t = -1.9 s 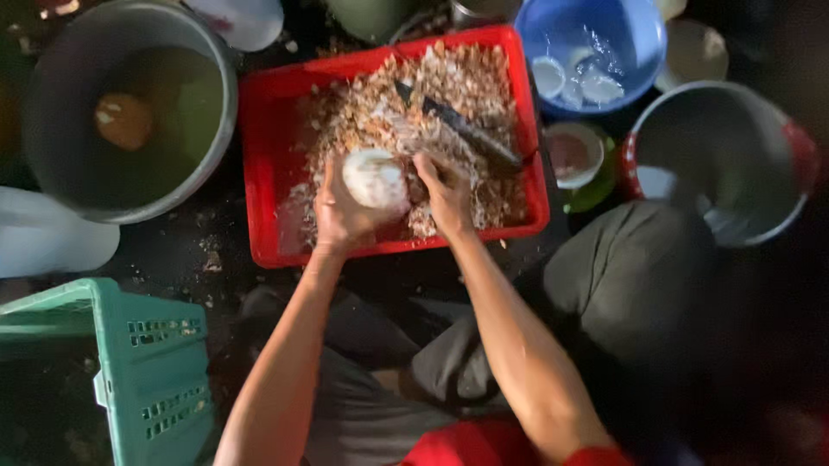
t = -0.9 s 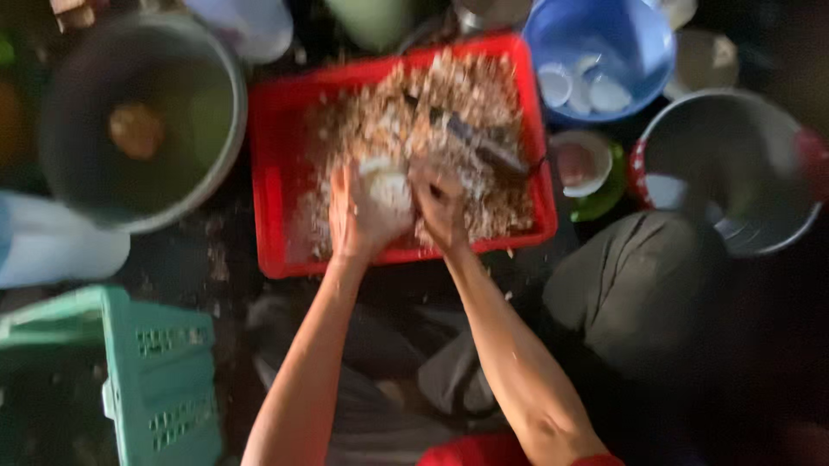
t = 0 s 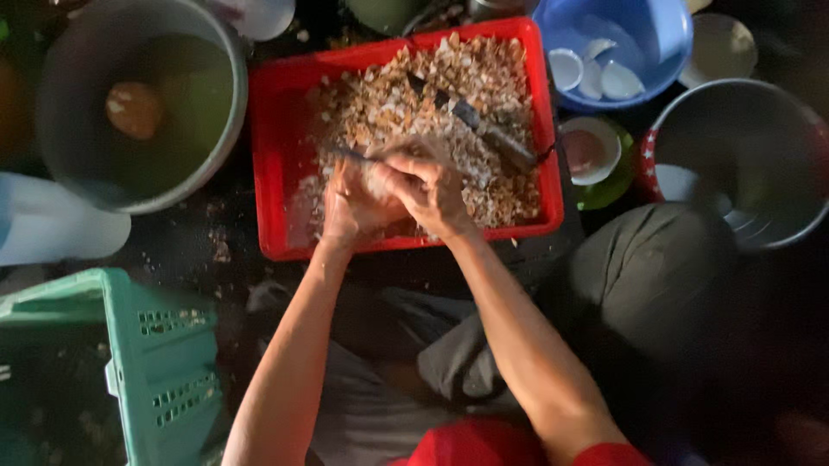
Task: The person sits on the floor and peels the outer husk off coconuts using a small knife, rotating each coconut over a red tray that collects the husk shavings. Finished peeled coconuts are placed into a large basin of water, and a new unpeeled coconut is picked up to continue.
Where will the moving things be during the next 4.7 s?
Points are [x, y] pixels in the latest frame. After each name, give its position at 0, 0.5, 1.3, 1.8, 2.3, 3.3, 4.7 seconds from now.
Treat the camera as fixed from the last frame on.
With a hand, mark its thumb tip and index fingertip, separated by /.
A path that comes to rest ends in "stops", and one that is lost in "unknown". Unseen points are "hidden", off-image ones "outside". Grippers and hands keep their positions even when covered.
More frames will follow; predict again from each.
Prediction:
white peeled coconut: [378, 184] [375, 178] [379, 167] [373, 184] [373, 170] [369, 181] [365, 174]
small dark peeling knife: [363, 158] [394, 162] [402, 135] hidden hidden [336, 155] [337, 145]
left hand: [408, 196]/[366, 149] [409, 195]/[362, 159] [406, 197]/[374, 154] [351, 152]/[380, 148] [400, 182]/[372, 151] [395, 189]/[362, 156] [398, 179]/[358, 141]
right hand: [397, 165]/[394, 155] [403, 174]/[399, 172] [407, 154]/[404, 157] [379, 171]/[380, 162] [405, 154]/[403, 149] [373, 162]/[373, 159] [369, 153]/[376, 146]

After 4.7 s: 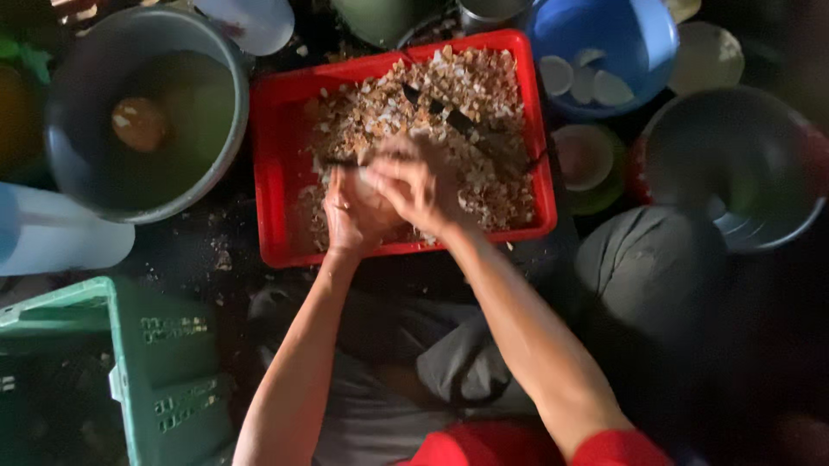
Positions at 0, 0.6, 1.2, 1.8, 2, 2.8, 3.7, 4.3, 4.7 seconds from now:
white peeled coconut: [374, 189] [387, 189] [385, 190] [389, 177] [381, 174] [386, 165] [391, 180] [385, 177] [392, 174]
small dark peeling knife: [350, 163] [407, 141] [351, 170] [392, 133] [393, 154] [399, 128] [425, 121] [351, 162] [411, 140]
left hand: [405, 193]/[368, 158] [404, 204]/[358, 146] [411, 195]/[368, 156] [412, 182]/[359, 145] [412, 194]/[366, 156] [411, 192]/[368, 142] [415, 208]/[363, 141] [380, 177]/[368, 151] [422, 188]/[368, 155]
right hand: [379, 170]/[385, 163] [427, 158]/[423, 157] [376, 162]/[376, 156] [403, 155]/[403, 150] [408, 165]/[409, 152] [419, 143]/[411, 144] [442, 135]/[442, 123] [389, 165]/[387, 158] [420, 162]/[415, 150]

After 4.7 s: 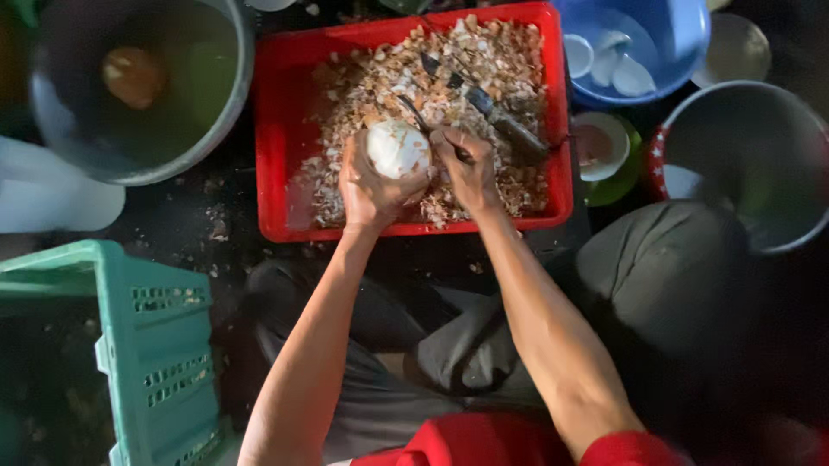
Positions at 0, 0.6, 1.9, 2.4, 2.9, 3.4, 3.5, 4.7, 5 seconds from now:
white peeled coconut: [398, 153] [398, 148] [380, 160] [384, 155] [388, 144] [390, 143] [382, 149] [398, 182] [402, 176]
small dark peeling knife: [420, 119] [399, 103] [361, 145] [396, 132] [408, 127] [383, 92] [386, 96] [425, 130] [384, 130]
left hand: [427, 169]/[375, 132] [420, 170]/[375, 122] [415, 176]/[369, 130] [415, 169]/[359, 123] [402, 159]/[367, 105] [420, 155]/[388, 103] [416, 156]/[386, 111] [423, 211]/[376, 138] [425, 194]/[374, 142]
right hand: [427, 143]/[423, 130] [399, 124]/[392, 127] [394, 143]/[390, 130] [418, 149]/[424, 142] [415, 136]/[412, 136] [393, 119]/[397, 109] [392, 123]/[394, 113] [450, 144]/[439, 138] [400, 158]/[399, 147]

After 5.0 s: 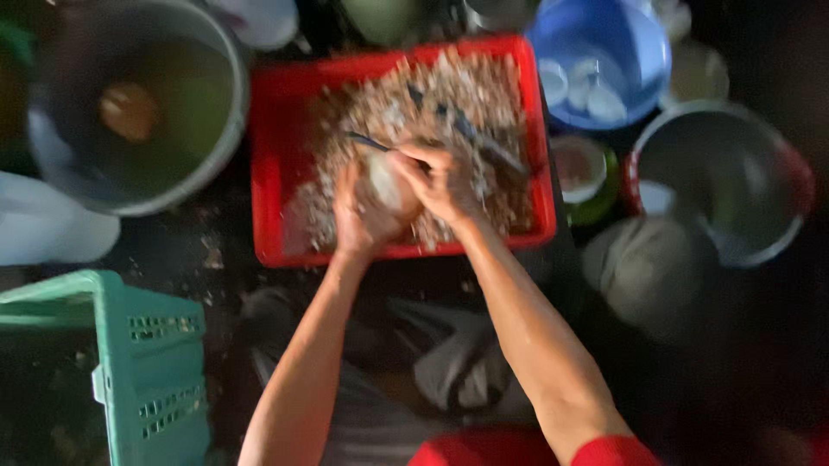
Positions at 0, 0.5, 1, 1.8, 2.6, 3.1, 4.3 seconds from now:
white peeled coconut: [391, 184] [381, 168] [379, 173] [373, 183] [353, 184] [357, 182] [368, 176]
small dark peeling knife: [376, 144] [380, 124] [391, 130] [409, 140] [326, 183] [351, 173] [401, 130]
left hand: [411, 199]/[367, 155] [403, 182]/[361, 131] [402, 190]/[363, 143] [372, 208]/[368, 153] [393, 208]/[336, 158] [391, 191]/[351, 160] [392, 206]/[340, 139]
right hand: [389, 167]/[388, 158] [394, 156]/[402, 148] [407, 150]/[404, 154] [419, 149]/[411, 145] [362, 180]/[363, 180] [381, 179]/[379, 173] [422, 141]/[422, 147]

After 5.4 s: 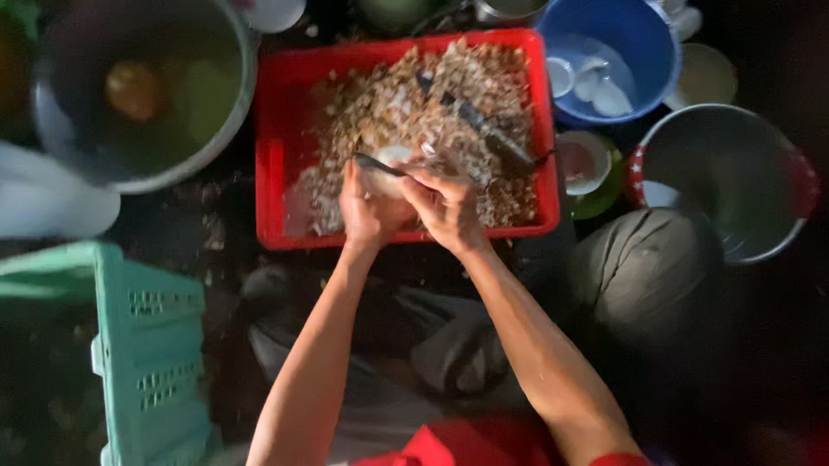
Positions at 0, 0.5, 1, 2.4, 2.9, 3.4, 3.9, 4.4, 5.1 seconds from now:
white peeled coconut: [391, 175] [401, 195] [407, 185] [394, 177] [252, 118] [212, 118] [184, 131] stops
brown unpeeled coconut: [135, 91] [135, 91] [135, 91] [135, 91] [135, 91] [135, 91] [149, 90] [121, 58] [73, 4]
small dark peeling knife: [385, 167] [421, 144] [454, 122] hidden [442, 165] [452, 179] [461, 193] [442, 176] [431, 173]
left hand: [421, 184]/[375, 147] [412, 221]/[390, 147] [417, 204]/[367, 138] [429, 202]/[389, 154] [310, 178]/[286, 124] [247, 128]/[207, 117] [178, 97]/[131, 78] [171, 84]/[102, 52] outside/[62, 10]
right hand: [415, 168]/[414, 168] [451, 150]/[446, 146] [469, 145]/[463, 140] [441, 163]/[449, 154] [451, 154]/[448, 149] [442, 172]/[436, 168] [442, 181]/[438, 177] [430, 174]/[425, 169] [437, 167]/[430, 165]

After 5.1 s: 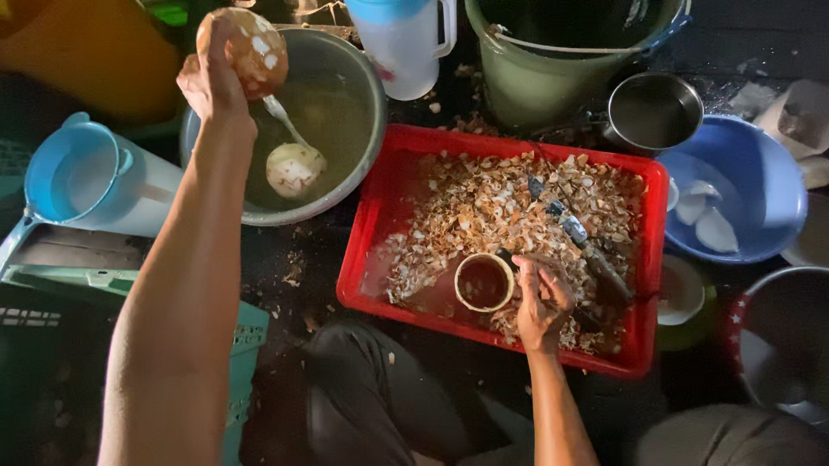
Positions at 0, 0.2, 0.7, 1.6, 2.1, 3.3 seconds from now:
brown unpeeled coconut: [246, 54] [230, 50] [235, 96] [513, 312] [505, 307] [498, 308]
small dark peeling knife: [509, 258] [510, 254] [525, 261] [525, 261] [532, 276] [465, 265]
left hand: [223, 25]/[228, 45] [208, 15]/[214, 40] [249, 71]/[210, 84] [502, 309]/[491, 236] [497, 313]/[466, 235] [510, 307]/[481, 256]
right hand: [528, 267]/[520, 261] [533, 266]/[522, 259] [520, 266]/[532, 240] [552, 310]/[570, 294] [536, 295]/[562, 254] [499, 275]/[498, 272]

